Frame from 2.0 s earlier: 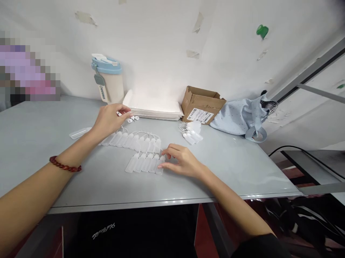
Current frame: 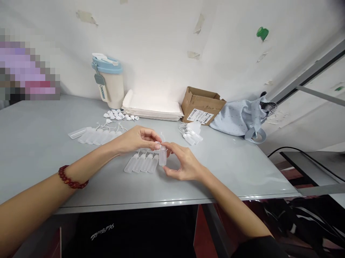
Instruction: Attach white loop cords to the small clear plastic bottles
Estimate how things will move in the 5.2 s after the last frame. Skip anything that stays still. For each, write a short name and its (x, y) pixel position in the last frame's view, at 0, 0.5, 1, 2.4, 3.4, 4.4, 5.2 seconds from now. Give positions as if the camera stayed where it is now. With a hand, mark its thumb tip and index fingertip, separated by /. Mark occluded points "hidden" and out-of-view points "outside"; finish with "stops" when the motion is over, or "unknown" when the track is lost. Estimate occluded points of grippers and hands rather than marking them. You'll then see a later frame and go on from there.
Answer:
small clear plastic bottle: (163, 156) (157, 158) (165, 158) (165, 147) (169, 143) stops
small white cap: (158, 145) (162, 145) (166, 146) hidden hidden (158, 147) (162, 139)
left hand: (162, 147)/(161, 144) (168, 148)/(166, 144) (170, 146)/(166, 143) (168, 150)/(162, 152) (172, 146)/(169, 146) (174, 146)/(170, 151) (169, 142)/(164, 139)
right hand: (165, 167)/(160, 146) (167, 154)/(160, 149) (169, 147)/(168, 141) (174, 146)/(169, 143) (173, 144)/(168, 139) (166, 155)/(163, 134) (175, 141)/(165, 144)

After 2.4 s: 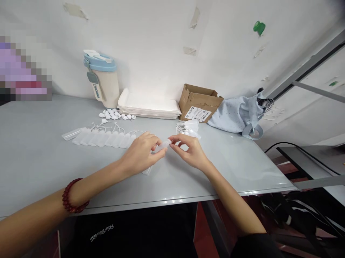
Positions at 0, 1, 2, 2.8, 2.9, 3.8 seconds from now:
small clear plastic bottle: (163, 145) (167, 142) (167, 141) (168, 141) (169, 142) (171, 147)
small white cap: hidden hidden (155, 146) (159, 138) (162, 141) (163, 145)
left hand: (166, 149)/(160, 151) (170, 145)/(166, 145) (172, 145)/(168, 150) (166, 140)/(162, 138) (168, 143)/(162, 143) (168, 148)/(165, 146)
right hand: (172, 145)/(167, 141) (171, 143)/(165, 138) (164, 154)/(160, 133) (173, 140)/(163, 143) (172, 141)/(162, 143) (173, 138)/(169, 129)

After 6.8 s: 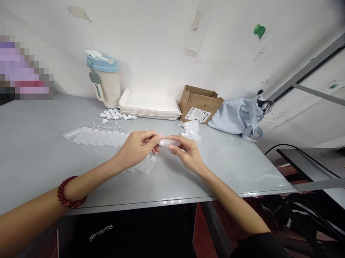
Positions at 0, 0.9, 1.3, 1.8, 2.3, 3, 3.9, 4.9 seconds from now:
small clear plastic bottle: (170, 143) (170, 145) (171, 147) (193, 131) (193, 134) hidden hidden hidden
small clear plastic bottle: (149, 166) (149, 166) (149, 166) (149, 166) (149, 166) (149, 166) (149, 166) (161, 148)
small white cap: (161, 143) (164, 144) (165, 146) (187, 130) (187, 132) hidden hidden hidden
small white cap: hidden hidden hidden hidden hidden hidden (131, 118) (155, 136)
left hand: (165, 138)/(161, 147) (164, 146)/(162, 153) (162, 148)/(165, 150) (142, 123)/(142, 119) (123, 113)/(124, 112) (126, 124)/(130, 123) (131, 120)/(132, 117) (156, 138)/(157, 133)
right hand: (168, 146)/(164, 139) (171, 142)/(171, 150) (172, 140)/(171, 153) (191, 132)/(191, 131) (189, 135)/(190, 133) (169, 147)/(167, 144) (139, 179)/(154, 158) (157, 159)/(158, 138)

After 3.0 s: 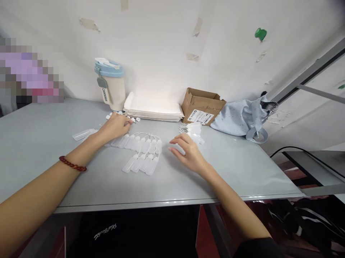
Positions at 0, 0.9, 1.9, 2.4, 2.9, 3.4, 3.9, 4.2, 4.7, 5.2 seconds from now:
small clear plastic bottle: (152, 166) (152, 166) (164, 149) (168, 146) (167, 147) (166, 147) (165, 150) stops
small white cap: hidden (135, 120) (158, 137) (161, 138) (163, 139) (162, 141) (160, 145) stops
left hand: (130, 125)/(133, 125) (135, 122)/(136, 119) (159, 139)/(160, 134) (162, 139)/(162, 135) (165, 140)/(164, 137) (165, 144)/(166, 140) (161, 147)/(163, 145) (162, 148)/(162, 147) (165, 143)/(161, 150) (167, 146)/(160, 155)
right hand: (171, 148)/(169, 145) (142, 179)/(156, 159) (160, 160)/(161, 139) (164, 152)/(163, 139) (162, 153)/(163, 138) (161, 154)/(164, 141) (160, 156)/(164, 144) (160, 156)/(163, 144) (162, 155)/(162, 145) (164, 152)/(164, 146)

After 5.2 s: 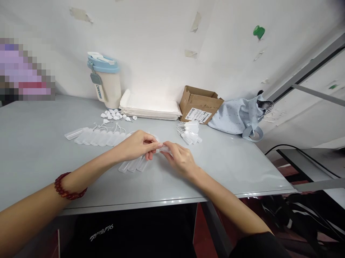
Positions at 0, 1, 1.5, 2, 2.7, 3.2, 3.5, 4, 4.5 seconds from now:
small clear plastic bottle: (165, 149) (168, 146) (169, 147) (168, 144) (170, 141) (168, 143) (168, 144) (169, 145) (182, 129)
small white cap: (159, 146) (161, 144) (161, 144) (160, 142) (162, 139) (160, 142) (160, 143) (162, 143) (176, 126)
left hand: (165, 145)/(158, 154) (162, 147)/(163, 149) (165, 146)/(160, 153) (163, 141)/(155, 152) (162, 141)/(160, 148) (164, 142)/(157, 153) (164, 145)/(156, 154) (161, 144)/(160, 151) (157, 133)/(157, 131)
right hand: (162, 151)/(161, 145) (163, 148)/(167, 143) (163, 150)/(169, 144) (169, 146)/(165, 142) (169, 142)/(165, 140) (169, 145)/(163, 140) (169, 145)/(164, 144) (170, 141)/(172, 150) (183, 130)/(181, 127)

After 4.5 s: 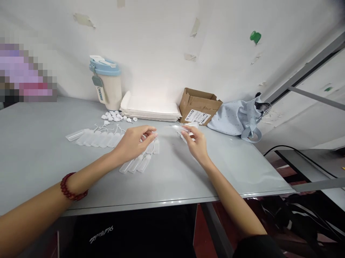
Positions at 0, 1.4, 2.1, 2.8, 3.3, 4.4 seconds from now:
small clear plastic bottle: (156, 147) (156, 147) (156, 147) (168, 139) (170, 139) (166, 142)
small white cap: hidden hidden hidden (142, 128) hidden (159, 134)
left hand: (157, 134)/(157, 132) (136, 123)/(140, 126) (141, 125)/(140, 131) (140, 126)/(143, 126) (146, 126)/(150, 126) (164, 135)/(161, 133)
right hand: (182, 131)/(180, 128) (170, 141)/(167, 139) (153, 157)/(153, 139) (169, 146)/(165, 131) (174, 145)/(165, 130) (172, 147)/(161, 133)

